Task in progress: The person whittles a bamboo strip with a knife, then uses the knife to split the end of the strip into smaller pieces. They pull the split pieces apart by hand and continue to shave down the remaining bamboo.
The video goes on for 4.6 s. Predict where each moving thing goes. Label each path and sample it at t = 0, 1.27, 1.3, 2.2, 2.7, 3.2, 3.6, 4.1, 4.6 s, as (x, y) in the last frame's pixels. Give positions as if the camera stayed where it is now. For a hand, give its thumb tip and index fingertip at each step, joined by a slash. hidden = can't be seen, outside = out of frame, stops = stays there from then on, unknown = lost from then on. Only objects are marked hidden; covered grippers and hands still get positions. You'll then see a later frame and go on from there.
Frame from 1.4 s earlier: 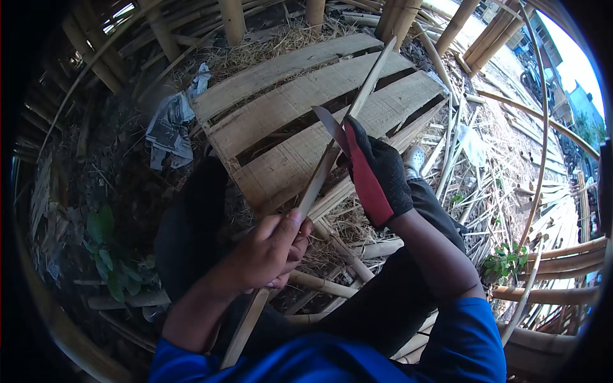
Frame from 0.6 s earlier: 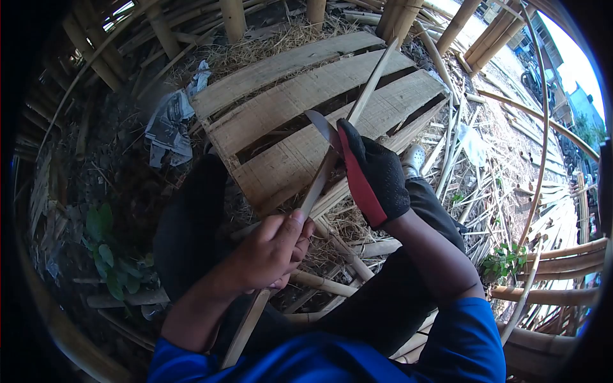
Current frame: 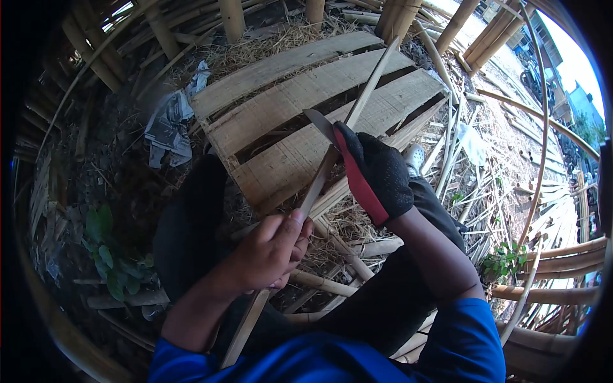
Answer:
knife with green handle: (330, 134) (318, 123) (324, 118) (338, 132) (328, 118) (342, 136) (363, 99) (346, 128) (345, 130)
left hand: (299, 210)/(309, 235) (303, 207)/(309, 235) (304, 207)/(309, 235) (311, 204)/(308, 220) (309, 217)/(300, 223) (309, 219)/(304, 225) (309, 209)/(305, 228) (305, 201)/(301, 225) (311, 206)/(311, 229)
right hand: (345, 136)/(345, 138) (336, 127)/(318, 155) (332, 126)/(317, 155) (335, 135)/(343, 114) (333, 127)/(322, 129) (354, 120)/(313, 131) (367, 99)/(342, 128) (326, 140)/(337, 132) (335, 146)/(343, 140)

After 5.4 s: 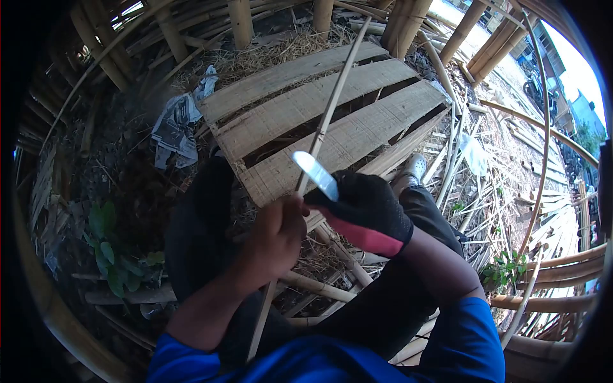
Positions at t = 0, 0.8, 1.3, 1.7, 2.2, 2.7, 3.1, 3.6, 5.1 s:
long thin bamboo strip: (303, 182) (314, 180) (316, 187) (309, 192) (313, 190) (311, 190) (317, 189) (317, 189) (316, 182)
knife with green handle: (326, 184) (351, 132) (326, 135) (320, 137) (333, 128) (330, 129) (340, 123) (338, 131) (343, 129)
left hand: (305, 203)/(310, 227) (312, 201)/(314, 216) (309, 202)/(309, 220) (302, 201)/(304, 222) (300, 199)/(310, 226) (299, 196)/(310, 220) (301, 198)/(310, 224) (299, 201)/(309, 226) (296, 194)/(305, 222)
right hand: (317, 196)/(320, 188) (360, 125)/(356, 130) (338, 136)/(334, 111) (329, 145)/(324, 120) (342, 128)/(344, 103) (337, 124)/(343, 118) (345, 126)/(346, 106) (345, 139)/(339, 115) (351, 141)/(348, 102)

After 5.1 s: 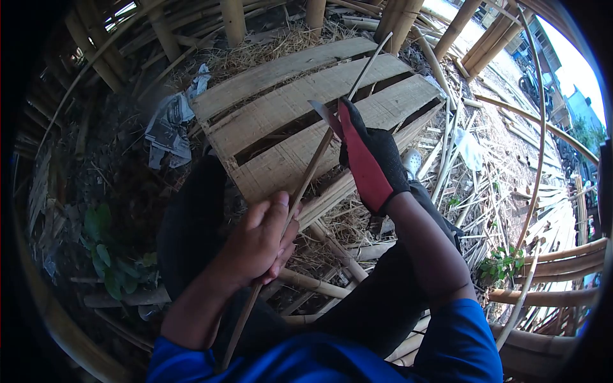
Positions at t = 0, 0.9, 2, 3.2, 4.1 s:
knife with green handle: (334, 124) (325, 127) (318, 129) (317, 122) (314, 130)
right hand: (343, 136)/(339, 97) (334, 136)/(331, 102) (326, 139)/(325, 118) (326, 136)/(326, 102) (324, 137)/(324, 99)

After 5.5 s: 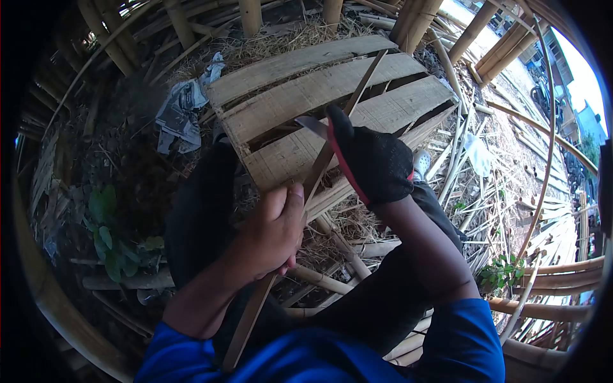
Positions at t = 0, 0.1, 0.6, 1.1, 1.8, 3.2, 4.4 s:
long thin bamboo strip: (311, 182) (314, 181) (311, 182) (308, 184) (311, 170) (301, 135) (305, 140)
knife with green handle: (323, 130) (333, 122) (323, 140) (316, 144) (383, 90) (391, 76) (340, 82)
left hand: (303, 187)/(302, 221) (303, 186)/(302, 221) (303, 192)/(302, 218) (301, 190)/(301, 215) (299, 197)/(303, 221) (288, 142)/(289, 130) (302, 147)/(299, 151)
right hand: (339, 140)/(334, 105) (346, 132)/(341, 99) (338, 153)/(329, 117) (334, 147)/(331, 110) (387, 104)/(376, 109) (399, 82)/(382, 93) (353, 67)/(359, 93)

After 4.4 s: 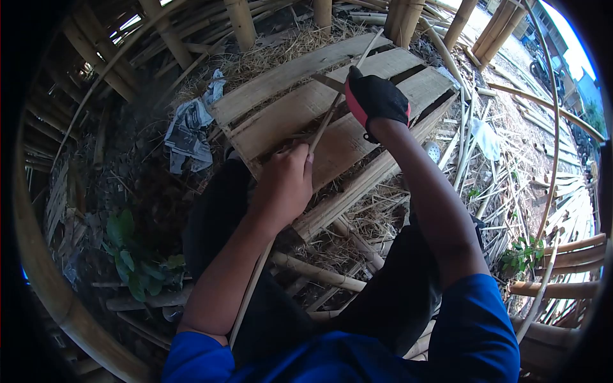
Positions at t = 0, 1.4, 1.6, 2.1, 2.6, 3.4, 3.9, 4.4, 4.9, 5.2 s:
long thin bamboo strip: (312, 148) (317, 157) (313, 155) (316, 154) (322, 157) (319, 170) (342, 168) (330, 183) (338, 177) (342, 177)
knife with green handle: (339, 87) (332, 102) (332, 101) (333, 102) (336, 106) (346, 100) (381, 84) (366, 101) (382, 85) (389, 93)
left hand: (310, 155)/(307, 159) (313, 163)/(314, 155) (313, 162)/(314, 155) (315, 161)/(314, 162) (320, 162)/(318, 161) (322, 174)/(322, 162) (327, 209)/(330, 230) (312, 226)/(303, 246) (317, 223)/(305, 243) (319, 224)/(307, 242)
right hand: (350, 71)/(359, 95) (346, 76)/(332, 112) (342, 76)/(332, 108) (353, 85)/(351, 112) (347, 85)/(363, 115) (359, 85)/(373, 120) (393, 65)/(401, 104) (375, 87)/(386, 120) (387, 78)/(395, 115) (401, 68)/(411, 116)

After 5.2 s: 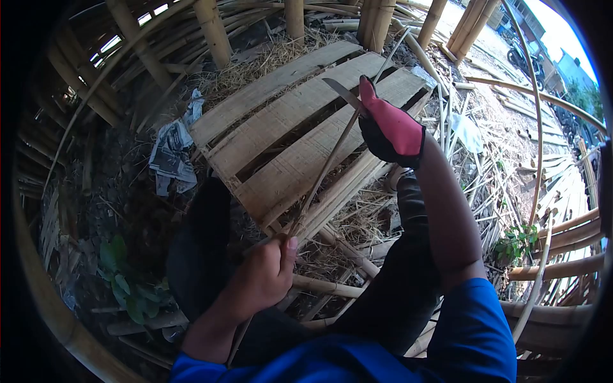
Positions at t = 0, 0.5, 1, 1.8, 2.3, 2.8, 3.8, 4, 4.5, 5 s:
long thin bamboo strip: (315, 189) (320, 184) (331, 168) (331, 161) (316, 154) (319, 173) (310, 183) (311, 184) (316, 184) (322, 182)
knife with green handle: (354, 101) (355, 101) (377, 78) (355, 69) (333, 87) (343, 72) (329, 86) (332, 87) (339, 86) (346, 85)
left hand: (296, 237)/(287, 255) (296, 235)/(303, 263) (309, 221)/(316, 243) (301, 229)/(300, 234) (331, 92)/(332, 72) (323, 135)/(327, 117) (302, 139)/(311, 136) (300, 139)/(310, 134) (297, 142)/(317, 136) (310, 141)/(314, 136)
right hand: (364, 75)/(379, 121) (365, 77)/(354, 113) (403, 59)/(388, 79) (374, 61)/(340, 95) (349, 67)/(319, 88) (348, 82)/(327, 95) (331, 103)/(315, 109) (333, 106)/(315, 101) (336, 100)/(315, 104) (345, 95)/(323, 109)

